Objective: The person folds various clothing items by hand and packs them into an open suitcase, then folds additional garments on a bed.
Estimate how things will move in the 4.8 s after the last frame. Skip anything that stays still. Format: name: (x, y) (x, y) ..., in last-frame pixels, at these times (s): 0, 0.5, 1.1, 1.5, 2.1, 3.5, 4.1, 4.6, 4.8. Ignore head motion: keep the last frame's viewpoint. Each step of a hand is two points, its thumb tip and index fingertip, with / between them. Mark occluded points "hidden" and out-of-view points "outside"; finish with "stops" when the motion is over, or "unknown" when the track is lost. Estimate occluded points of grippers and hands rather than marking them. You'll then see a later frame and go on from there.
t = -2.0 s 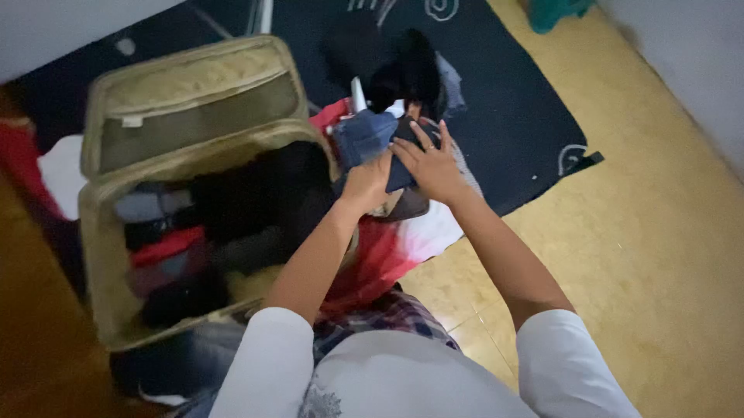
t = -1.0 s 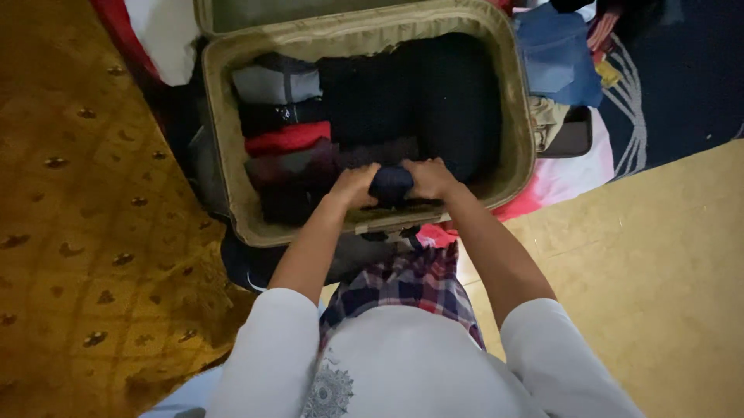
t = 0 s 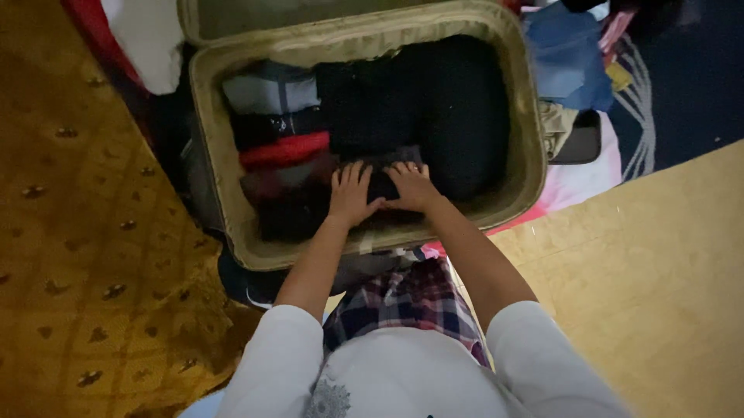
rolled navy garment: (381, 189) (387, 207) stops
blue denim shorts: (567, 58) (567, 58) (567, 58) (567, 58) (559, 75) (682, 80) (730, 78) outside outside
left hand: (381, 200)/(368, 166) (459, 168)/(458, 134) (585, 139)/(597, 104) (575, 129)/(586, 97) (568, 133)/(564, 109) (678, 88)/(683, 57) (722, 90)/(710, 61) outside outside
right hand: (383, 206)/(387, 168) (466, 172)/(483, 142) (605, 143)/(636, 117) (603, 133)/(626, 109) (591, 115)/(595, 113) (738, 121)/outside outside outside outside

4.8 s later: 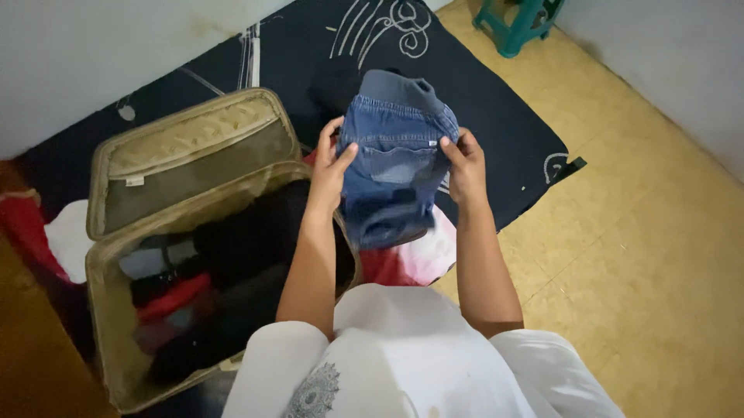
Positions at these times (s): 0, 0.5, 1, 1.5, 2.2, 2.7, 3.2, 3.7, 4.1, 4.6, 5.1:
blue denim shorts: (395, 157) (405, 128) (409, 157) (433, 174) (432, 170) (431, 160) (438, 146) (439, 142) (436, 118) (424, 135) (422, 134)
left hand: (354, 147)/(342, 121) (407, 125)/(390, 101) (363, 118)/(360, 97) (410, 181)/(413, 126) (404, 130)/(417, 120) (400, 114)/(404, 96) (420, 119)/(426, 101) (417, 106)/(413, 72) (415, 84)/(405, 61) (399, 85)/(395, 66) (378, 155)/(390, 138)
right hand: (443, 140)/(443, 134) (410, 160)/(411, 157) (476, 118)/(471, 109) (467, 127)/(460, 120) (487, 107)/(480, 97) (487, 98)/(481, 89) (485, 95)/(477, 85) (498, 96)/(497, 79) (493, 97)/(487, 82) (470, 90)/(474, 71) (459, 165)/(460, 146)

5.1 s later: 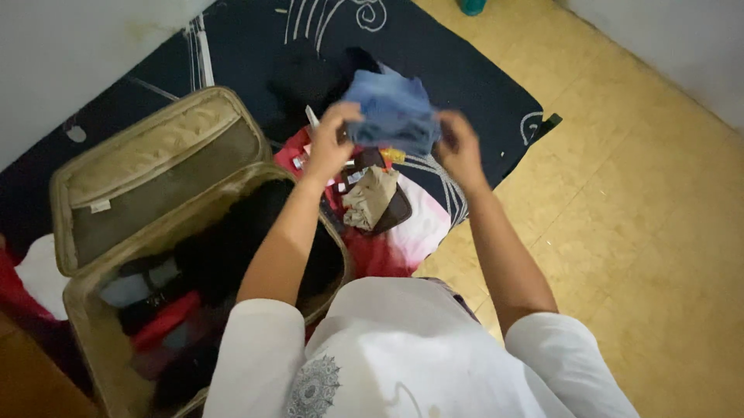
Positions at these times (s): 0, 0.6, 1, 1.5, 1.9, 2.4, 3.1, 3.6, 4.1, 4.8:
blue denim shorts: (391, 113) (378, 172) (374, 177) (377, 177) (371, 181) (373, 178) (375, 164) (389, 162) (387, 167) (381, 167)
left hand: (349, 139)/(359, 120) (370, 221)/(355, 216) (367, 216)/(360, 208) (373, 232)/(372, 215) (364, 210)/(364, 205) (365, 195)/(340, 189) (367, 171)/(366, 166) (389, 165)/(357, 135) (395, 183)/(382, 135) (395, 182)/(365, 149)
right hand: (436, 139)/(434, 119) (404, 229)/(402, 222) (384, 246)/(378, 219) (392, 239)/(390, 226) (380, 247)/(377, 211) (380, 211)/(380, 200) (375, 193)/(387, 157) (406, 168)/(398, 168) (399, 160)/(403, 157) (408, 151)/(413, 138)

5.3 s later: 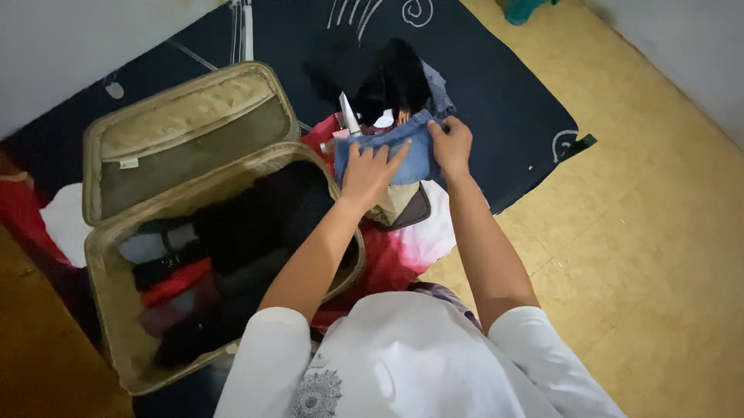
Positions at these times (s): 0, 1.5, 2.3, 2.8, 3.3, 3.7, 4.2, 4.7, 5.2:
blue denim shorts: (395, 151) (331, 284) (334, 281) (331, 277) (324, 287) stops
beige garment: (394, 203) (394, 203) (394, 203) (394, 203) (389, 177) (395, 185) (390, 185) (364, 202) (278, 260)
left hand: (383, 167)/(406, 141) (324, 301)/(318, 272) (327, 301)/(318, 276) (314, 263)/(312, 253) (380, 210)/(379, 194) (394, 207)/(378, 186) (393, 199)/(384, 181) (353, 209)/(343, 183) (266, 253)/(260, 241)
right hand: (427, 123)/(437, 126) (339, 282)/(336, 271) (352, 277)/(345, 263) (334, 260)/(333, 248) (399, 192)/(399, 187) (406, 197)/(404, 189) (400, 196)/(394, 173) (381, 204)/(382, 187) (303, 246)/(309, 213)

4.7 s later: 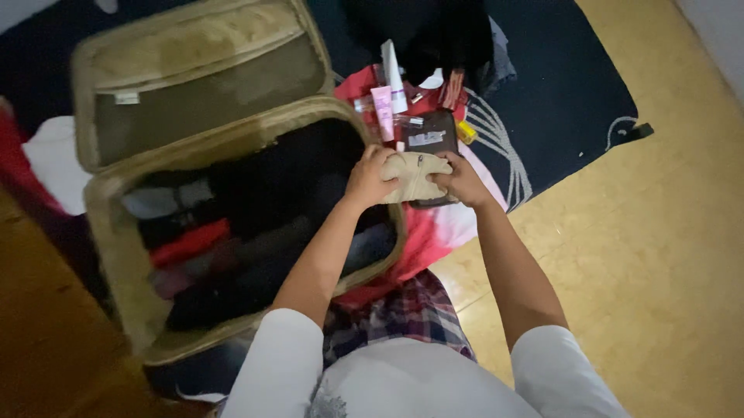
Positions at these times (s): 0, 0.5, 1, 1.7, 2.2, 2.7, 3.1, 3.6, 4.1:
beige garment: (414, 176) (343, 206) (257, 245) (192, 258) (235, 287) (251, 312) (249, 317) (236, 316) (204, 318)
left hand: (398, 181)/(393, 152) (308, 216)/(301, 202) (207, 267)/(210, 251) (156, 283)/(142, 254) (198, 302)/(204, 294) (226, 314)/(232, 308) (233, 320)/(240, 310) (223, 309)/(227, 290) (262, 288)/(250, 266)
right hand: (429, 180)/(430, 162) (353, 215)/(361, 181) (270, 252)/(266, 231) (190, 262)/(192, 231) (251, 284)/(243, 268) (259, 311)/(253, 296) (254, 320)/(241, 304) (246, 312)/(236, 296) (280, 294)/(273, 275)

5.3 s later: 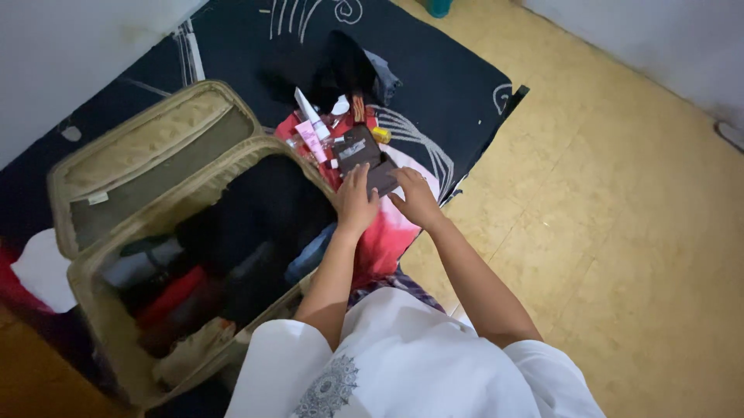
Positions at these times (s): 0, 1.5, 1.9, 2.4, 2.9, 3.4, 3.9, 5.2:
black garment: (352, 67) (367, 91) (371, 88) (398, 70) (377, 30) (364, 39) (401, 75) (394, 87)
left hand: (374, 190)/(365, 163) (370, 87)/(355, 88) (363, 89)/(359, 91) (397, 42)/(365, 47) outside outside (411, 79)/(379, 56) (394, 65)/(370, 27)
right hand: (391, 198)/(390, 172) (377, 93)/(385, 70) (385, 75)/(389, 69) (427, 79)/(422, 65) (419, 76)/(437, 42) (418, 84)/(415, 76) (426, 17)/(423, 24) (432, 46)/(433, 33)

